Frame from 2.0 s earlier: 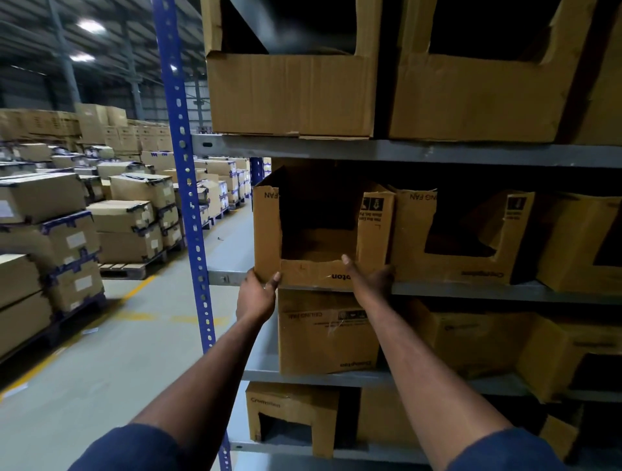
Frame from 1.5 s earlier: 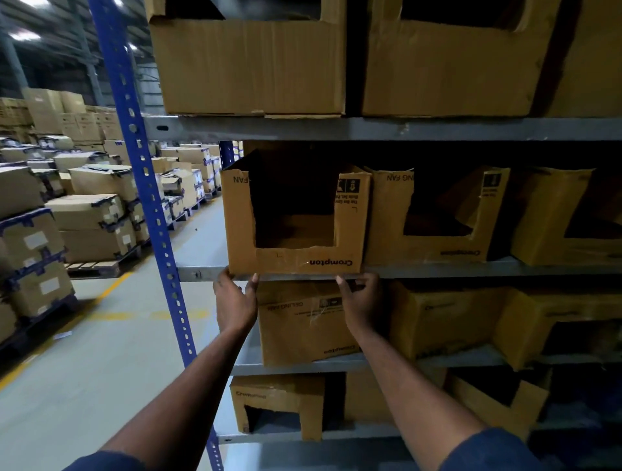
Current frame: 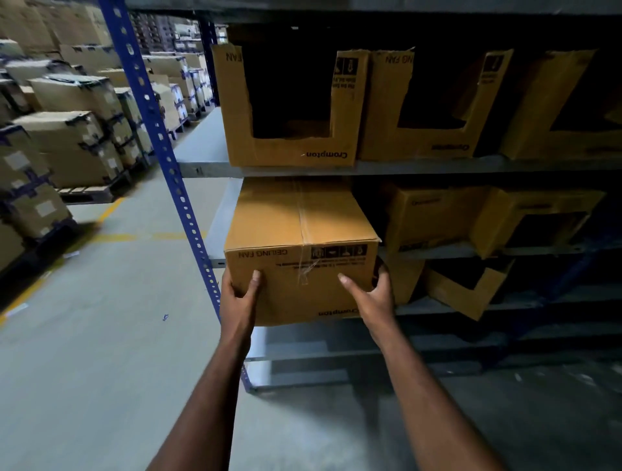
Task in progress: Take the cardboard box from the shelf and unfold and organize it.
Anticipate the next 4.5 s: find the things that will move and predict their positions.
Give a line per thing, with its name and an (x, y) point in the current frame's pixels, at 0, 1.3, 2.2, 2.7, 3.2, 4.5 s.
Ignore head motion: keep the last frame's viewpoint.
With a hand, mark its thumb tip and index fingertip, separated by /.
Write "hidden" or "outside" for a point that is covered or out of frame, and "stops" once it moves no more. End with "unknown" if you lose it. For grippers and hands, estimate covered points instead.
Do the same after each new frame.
cardboard box with cut-out front: (301, 254) (479, 407) (326, 337) (347, 333) (338, 353) (326, 346)
left hand: (261, 272)/(244, 259) outside/(174, 414) outside (252, 464)/(252, 404) outside outside/(240, 430)

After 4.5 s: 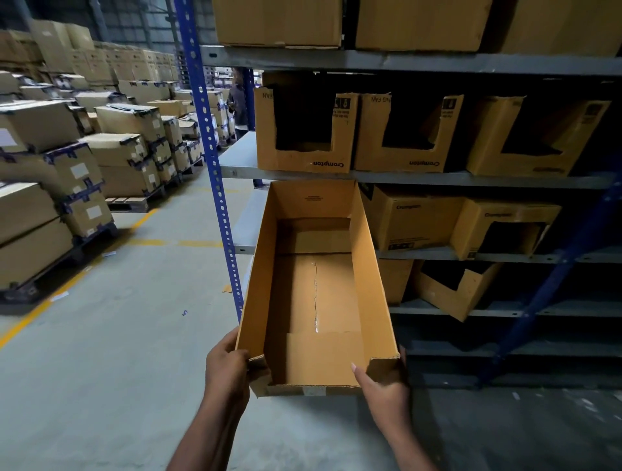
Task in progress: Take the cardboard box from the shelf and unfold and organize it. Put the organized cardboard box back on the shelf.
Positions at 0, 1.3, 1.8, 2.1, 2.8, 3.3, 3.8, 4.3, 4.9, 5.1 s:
cardboard box with cut-out front: (315, 289) (313, 255) (317, 249) (317, 239) (313, 222) (309, 217) stops
left hand: (245, 362)/(251, 328) (276, 277)/(264, 266) (300, 289)/(273, 277) (300, 267)/(274, 253) (295, 235)/(273, 219) (288, 225)/(270, 212) (290, 222)/(270, 212) (294, 244)/(273, 248) (401, 237)/(387, 225) (400, 239)/(386, 228)
right hand: (350, 370)/(376, 352) (348, 320)/(358, 323) (351, 296)/(356, 303) (347, 278)/(351, 283) (342, 247)/(361, 244) (337, 241)/(350, 237) (328, 232)/(348, 235) (387, 243)/(386, 241) (436, 219)/(458, 214) (440, 219)/(457, 215)

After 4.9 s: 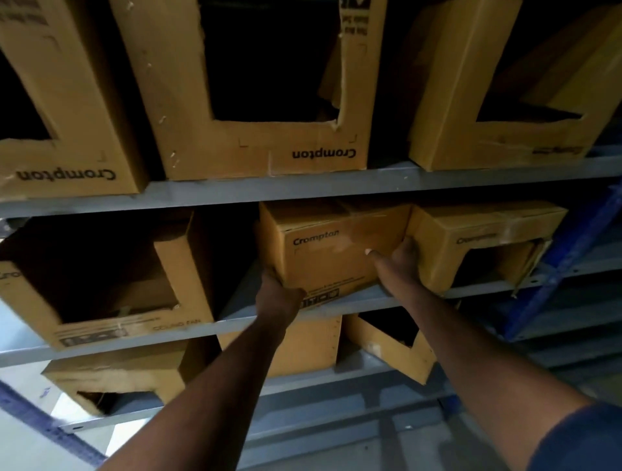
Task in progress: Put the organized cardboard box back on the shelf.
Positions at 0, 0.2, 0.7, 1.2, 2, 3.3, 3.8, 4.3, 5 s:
cardboard box with cut-out front: (335, 251) (335, 250) (321, 263) (334, 335) hidden hidden outside outside outside
left hand: (307, 293)/(284, 269) (309, 292)/(287, 270) (287, 310)/(274, 283) (260, 433)/(251, 382) unknown
right hand: (367, 249)/(402, 234) (373, 246)/(400, 234) (355, 282)/(380, 265) (385, 398)/(425, 340) unknown

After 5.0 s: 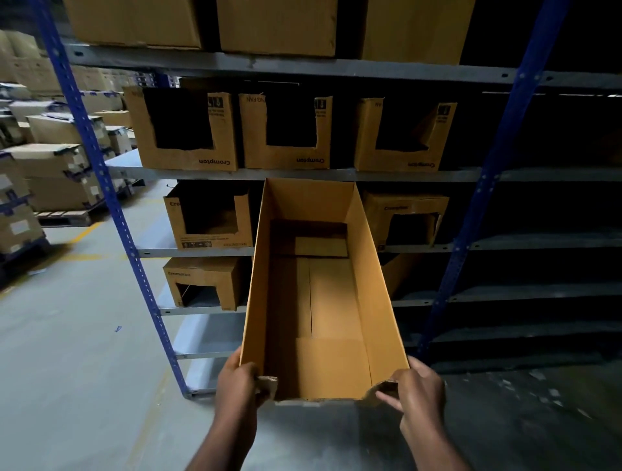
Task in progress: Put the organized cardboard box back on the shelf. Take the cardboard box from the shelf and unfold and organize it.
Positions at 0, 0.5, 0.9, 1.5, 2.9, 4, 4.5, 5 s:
cardboard box with cut-out front: (316, 291) (320, 288) (318, 280) (315, 261) (319, 229) (309, 215) stops
left hand: (252, 373)/(256, 352) (257, 343)/(262, 326) (262, 335)/(269, 320) (264, 289)/(268, 285) (289, 218)/(282, 221) (282, 194)/(279, 203) (290, 239)/(277, 243) (388, 241)/(380, 236)
right hand: (399, 382)/(397, 356) (395, 349)/(392, 329) (390, 332)/(386, 316) (367, 286)/(379, 287) (322, 265)/(322, 272) (315, 235)/(314, 242) (363, 252)/(365, 259) (433, 237)/(444, 239)

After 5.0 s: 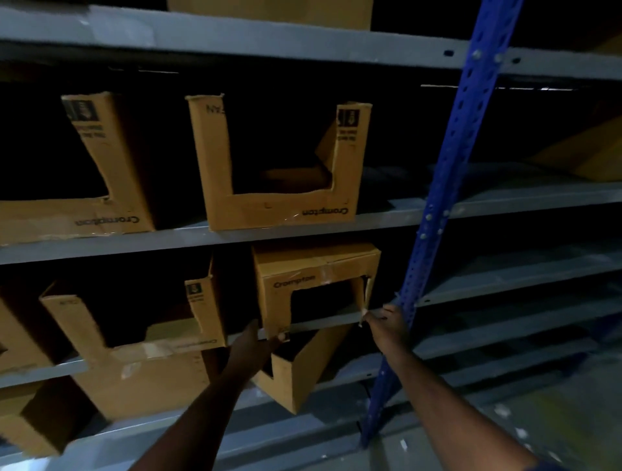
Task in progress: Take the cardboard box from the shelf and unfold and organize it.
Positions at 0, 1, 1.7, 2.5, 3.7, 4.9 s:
cardboard box with cut-out front: (316, 286) (315, 294) (352, 412) outside outside outside
left hand: (285, 339)/(276, 326) (294, 351)/(261, 345) outside unknown
right hand: (360, 314)/(378, 312) (357, 329)/(368, 326) outside unknown

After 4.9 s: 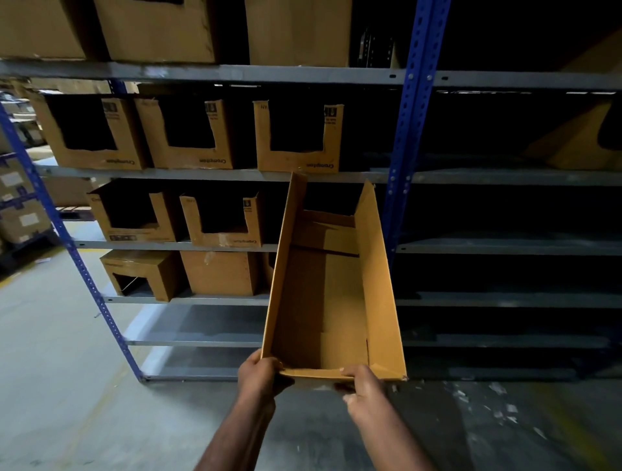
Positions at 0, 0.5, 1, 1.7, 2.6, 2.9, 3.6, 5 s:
cardboard box with cut-out front: (330, 286) (324, 288) (311, 270) (319, 279) (387, 332) (376, 311) (353, 337) (312, 294)
left hand: (276, 371)/(280, 361) (275, 351)/(280, 354) (264, 309)/(268, 314) (281, 332)/(277, 329) (232, 271)/(235, 262) (222, 292)/(233, 291) (198, 349)/(202, 339) (205, 313)/(216, 306)
right hand: (336, 377)/(344, 376) (330, 362)/(328, 357) (318, 322)/(320, 322) (340, 346)/(341, 340) (542, 383)/(544, 379) (523, 341)/(517, 334) (488, 395)/(488, 385) (369, 324)/(374, 318)

